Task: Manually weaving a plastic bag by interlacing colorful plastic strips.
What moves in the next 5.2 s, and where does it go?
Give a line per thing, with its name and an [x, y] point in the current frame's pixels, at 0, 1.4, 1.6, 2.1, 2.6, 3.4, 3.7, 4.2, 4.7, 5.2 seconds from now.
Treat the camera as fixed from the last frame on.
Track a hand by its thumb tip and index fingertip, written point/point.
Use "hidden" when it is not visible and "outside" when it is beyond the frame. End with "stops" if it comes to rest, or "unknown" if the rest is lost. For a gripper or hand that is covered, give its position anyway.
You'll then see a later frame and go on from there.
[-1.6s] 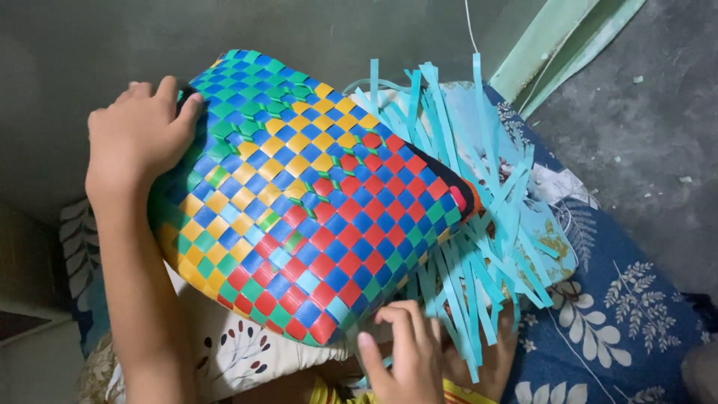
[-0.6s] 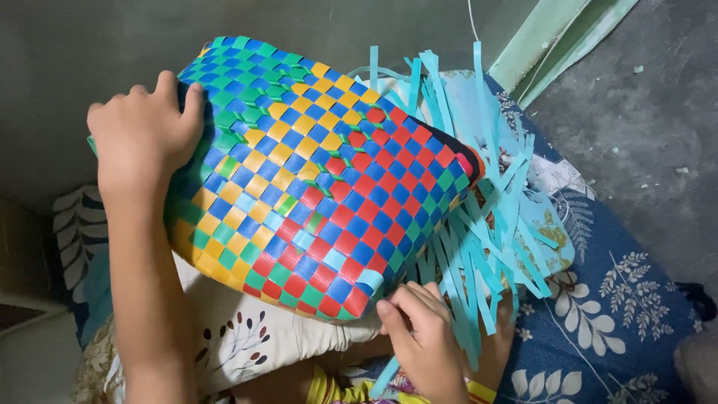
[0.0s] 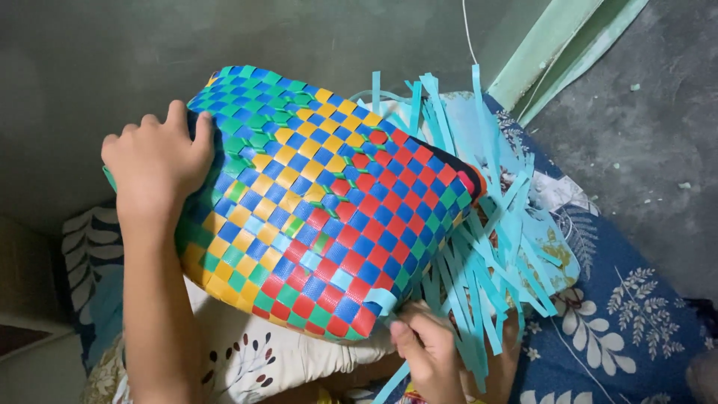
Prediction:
multicolored woven plastic bag: [320, 204] [326, 206] [327, 202] [326, 204] [331, 204] [339, 202] [336, 203] stops
light blue plastic strip: [311, 260] [312, 258] [313, 257] [313, 256] [315, 260] [328, 262] stops
left hand: [203, 113]/[177, 131] [207, 115]/[180, 125] [205, 116]/[181, 120] [205, 114]/[183, 122] [208, 116]/[186, 122] [196, 113]/[184, 124] [193, 113]/[184, 126] [196, 119]/[188, 116] stops
right hand: [396, 319]/[399, 348] [391, 286]/[390, 311] [382, 277]/[381, 302] [392, 285]/[393, 304] [382, 299]/[382, 274] [254, 212]/[200, 186] [221, 200]/[215, 192] [223, 205]/[219, 197] [174, 175]/[180, 174] [210, 189]/[209, 182]

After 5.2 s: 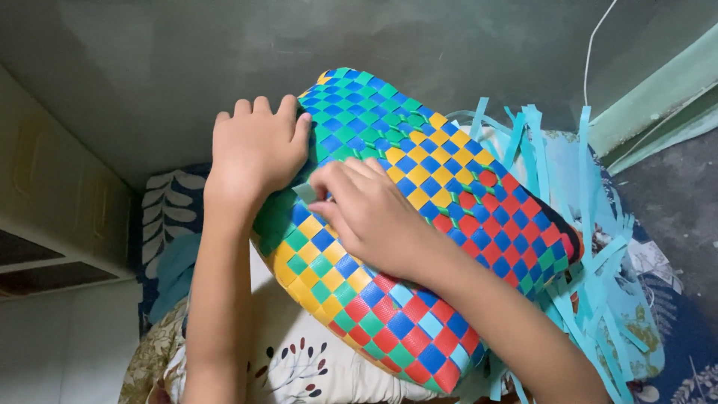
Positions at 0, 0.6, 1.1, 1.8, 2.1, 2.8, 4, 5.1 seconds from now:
light blue plastic strip: [401, 294] [402, 295] [402, 297] [425, 324] [396, 292] [398, 294] [399, 301] [425, 330]
right hand: [314, 202]/[315, 194] [327, 221]/[322, 187] [326, 213]/[325, 211] [316, 234]/[313, 219] [319, 197]/[320, 215] [315, 189]/[324, 199] [327, 216]/[326, 194] [325, 214]/[323, 216]

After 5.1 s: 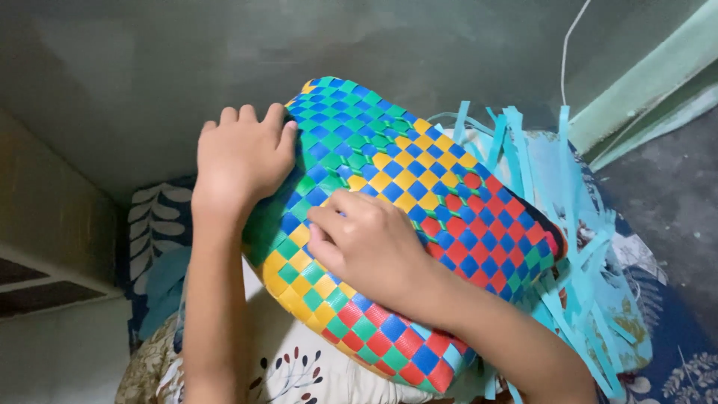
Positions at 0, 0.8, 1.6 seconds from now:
light blue plastic strip: [421, 331] [449, 355] [450, 356]
right hand: [317, 221]/[315, 223] [316, 228]/[304, 223] [322, 217]/[323, 244]

